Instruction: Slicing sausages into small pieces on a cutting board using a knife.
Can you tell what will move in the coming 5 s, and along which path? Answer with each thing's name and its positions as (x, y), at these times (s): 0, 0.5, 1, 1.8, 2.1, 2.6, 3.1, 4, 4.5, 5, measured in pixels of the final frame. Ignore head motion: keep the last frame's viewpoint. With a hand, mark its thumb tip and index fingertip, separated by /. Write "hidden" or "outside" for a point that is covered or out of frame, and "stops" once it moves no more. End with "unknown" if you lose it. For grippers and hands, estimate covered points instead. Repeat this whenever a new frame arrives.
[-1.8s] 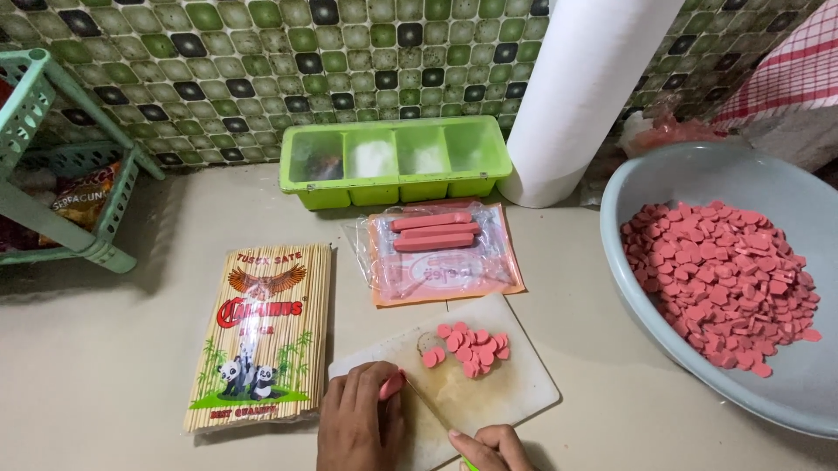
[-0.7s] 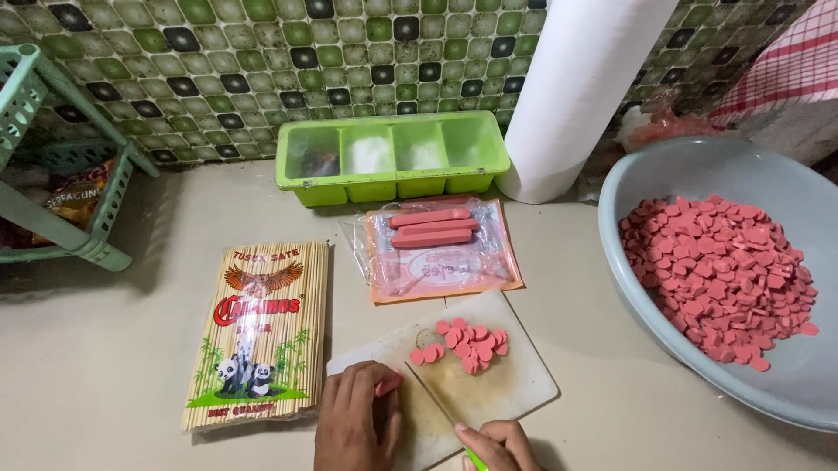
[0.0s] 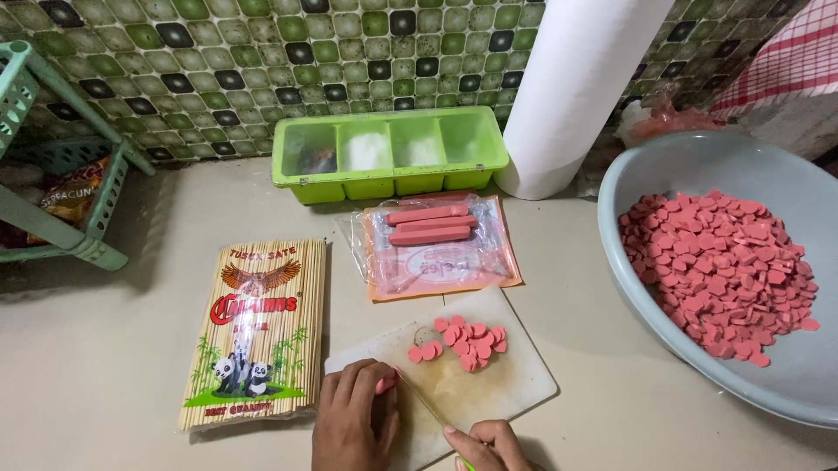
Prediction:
green-handled knife: (436, 415) (436, 414) (435, 416) (434, 416) (435, 415) (449, 412) (453, 412) (436, 420) stops
right hand: (472, 450)/(446, 428) (477, 446)/(446, 425) (475, 447)/(441, 426) (473, 458)/(440, 426) (473, 456)/(438, 425) (477, 453)/(454, 418) (472, 448)/(460, 418) (469, 449)/(444, 430) (469, 451)/(440, 428) (470, 447)/(437, 430)

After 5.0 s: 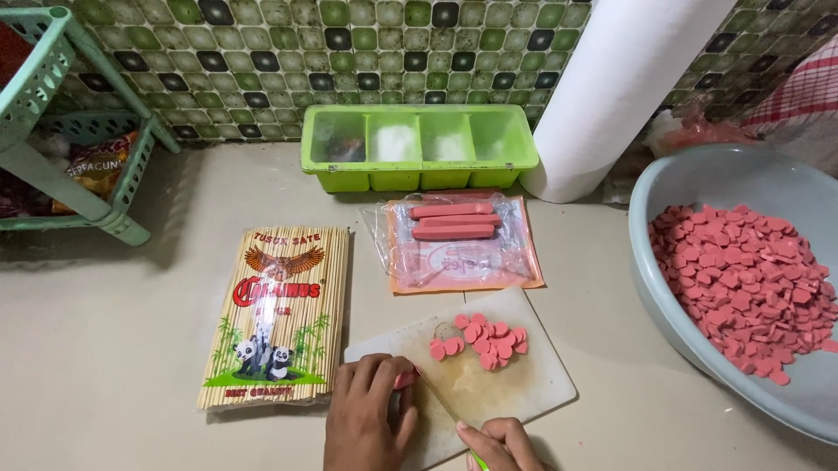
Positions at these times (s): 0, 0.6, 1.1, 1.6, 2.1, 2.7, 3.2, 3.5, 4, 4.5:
green-handled knife: (450, 415) (450, 415) (451, 415) (454, 412) (456, 412) (454, 411) (464, 406) (474, 400) (487, 397) (456, 412)
left hand: (405, 405)/(410, 373) (406, 407)/(410, 376) (403, 407)/(409, 377) (406, 405)/(409, 371) (402, 403)/(413, 366) (404, 404)/(412, 366) (404, 405)/(408, 368) (405, 406)/(408, 367) (403, 402)/(408, 375) (411, 382)/(414, 377)
right hand: (488, 445)/(456, 426) (484, 444)/(456, 423) (484, 447)/(458, 421) (490, 451)/(460, 422) (491, 452)/(462, 422) (494, 455)/(462, 422) (495, 448)/(471, 413) (497, 443)/(484, 407) (507, 450)/(493, 405) (481, 446)/(470, 424)

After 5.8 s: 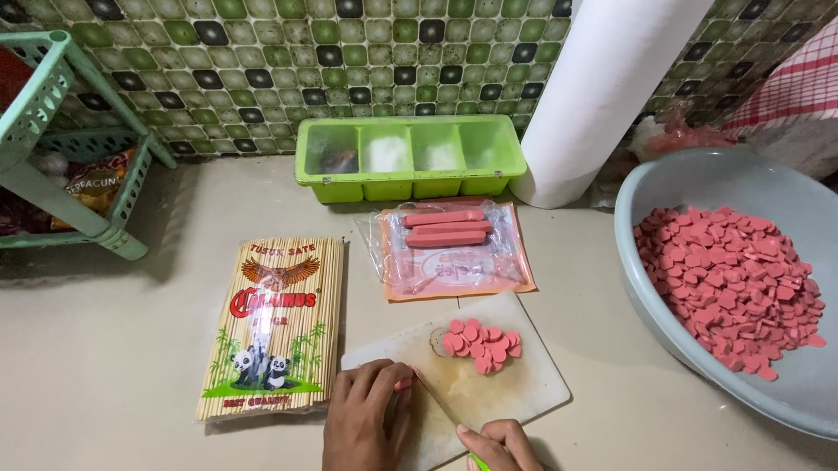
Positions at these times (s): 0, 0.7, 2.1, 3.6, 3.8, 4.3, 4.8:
green-handled knife: (450, 417) (449, 416) (453, 416) (488, 409) (480, 413) (449, 418) (448, 419)
right hand: (481, 450)/(456, 426) (478, 448)/(456, 427) (492, 454)/(458, 427) (504, 443)/(493, 408) (499, 456)/(491, 418) (478, 447)/(461, 433) (478, 452)/(458, 433)

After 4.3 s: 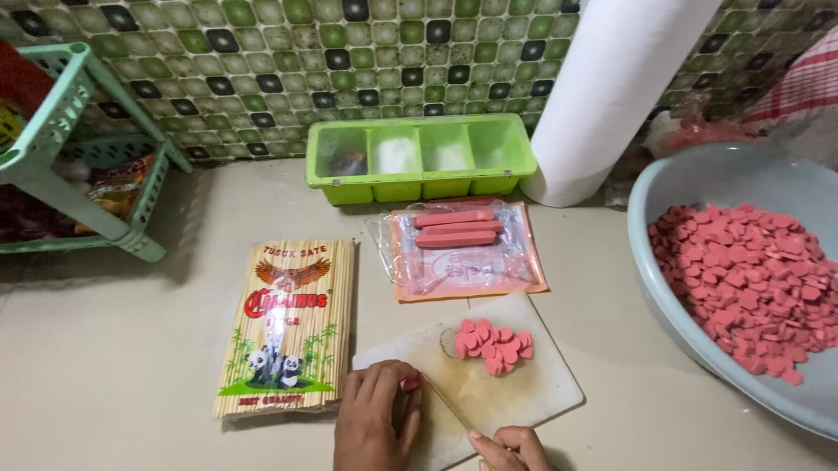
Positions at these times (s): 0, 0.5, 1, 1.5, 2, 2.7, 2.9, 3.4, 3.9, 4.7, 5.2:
green-handled knife: (458, 419) (458, 420) (457, 421) (455, 419) (455, 418) (460, 420) (460, 419) (464, 416) (465, 416) (487, 408) (483, 413)
pink sausage slice: hidden hidden hidden hidden hidden hidden hidden (432, 365) (433, 366) (457, 351) (459, 345)
left hand: (412, 393)/(414, 385) (415, 394)/(416, 382) (413, 394)/(416, 382) (414, 394)/(417, 380) (415, 392)/(417, 381) (415, 394)/(422, 370) (412, 401)/(423, 368) (415, 400)/(417, 365) (414, 398)/(414, 366) stops
right hand: (488, 449)/(470, 434) (488, 453)/(468, 435) (490, 450)/(467, 433) (491, 450)/(464, 432) (494, 446)/(461, 431) (499, 455)/(470, 428) (497, 455)/(469, 427) (503, 454)/(473, 425) (503, 455)/(475, 427) (516, 453)/(491, 414) (510, 457)/(491, 418)

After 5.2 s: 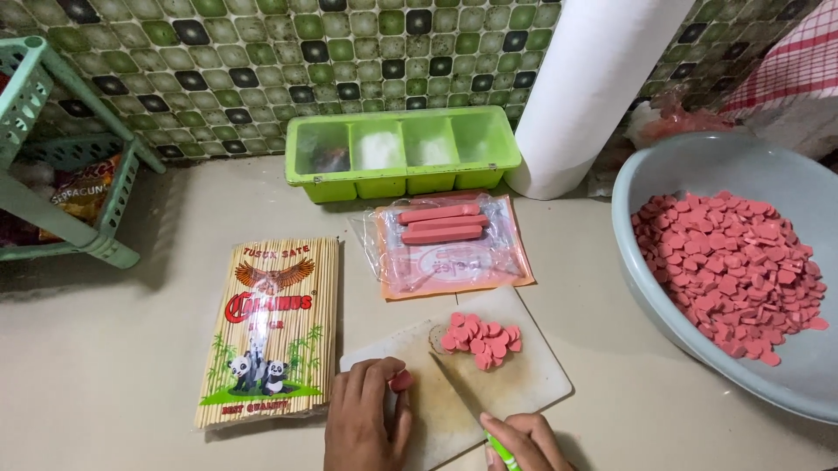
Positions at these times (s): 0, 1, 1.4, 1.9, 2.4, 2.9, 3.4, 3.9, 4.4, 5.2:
green-handled knife: (474, 408) (448, 418) (446, 419) (444, 419) (444, 417) (443, 415) (457, 410) (470, 412) (471, 406) (445, 421)
pink sausage slice: hidden hidden hidden hidden hidden hidden (420, 363) (432, 355) (437, 350) (437, 351)
left hand: (403, 399)/(401, 371) (403, 401)/(403, 384) (402, 401)/(403, 382) (405, 398)/(397, 382) (406, 393)/(393, 383) (404, 396)/(392, 386) (404, 396)/(390, 389) (403, 396)/(391, 388) (402, 396)/(394, 388) (402, 395)/(399, 387)
right hand: (503, 451)/(483, 413) (483, 451)/(459, 431) (481, 447)/(457, 427) (485, 445)/(456, 427) (483, 446)/(457, 426) (481, 447)/(453, 426) (497, 448)/(462, 422) (495, 451)/(478, 419) (499, 450)/(477, 414) (481, 453)/(455, 431)

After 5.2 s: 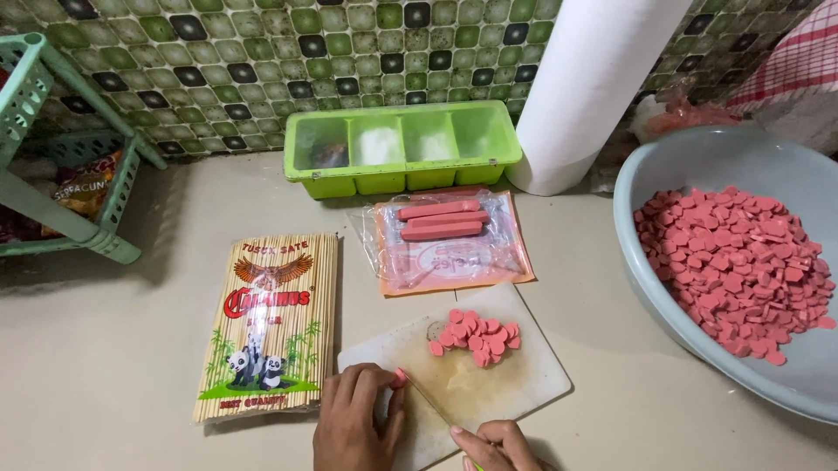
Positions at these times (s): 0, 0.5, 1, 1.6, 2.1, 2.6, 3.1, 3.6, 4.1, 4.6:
green-handled knife: (443, 417) (440, 416) (440, 416) (440, 415) (449, 413) (465, 407) (471, 407) (454, 416) (447, 419) (443, 419)
right hand: (478, 450)/(452, 427) (477, 443)/(452, 424) (483, 443)/(450, 426) (480, 452)/(448, 424) (486, 449)/(457, 422) (489, 439)/(471, 405) (492, 436)/(476, 403) (488, 451)/(461, 421) (489, 453)/(455, 427) (478, 449)/(451, 430)

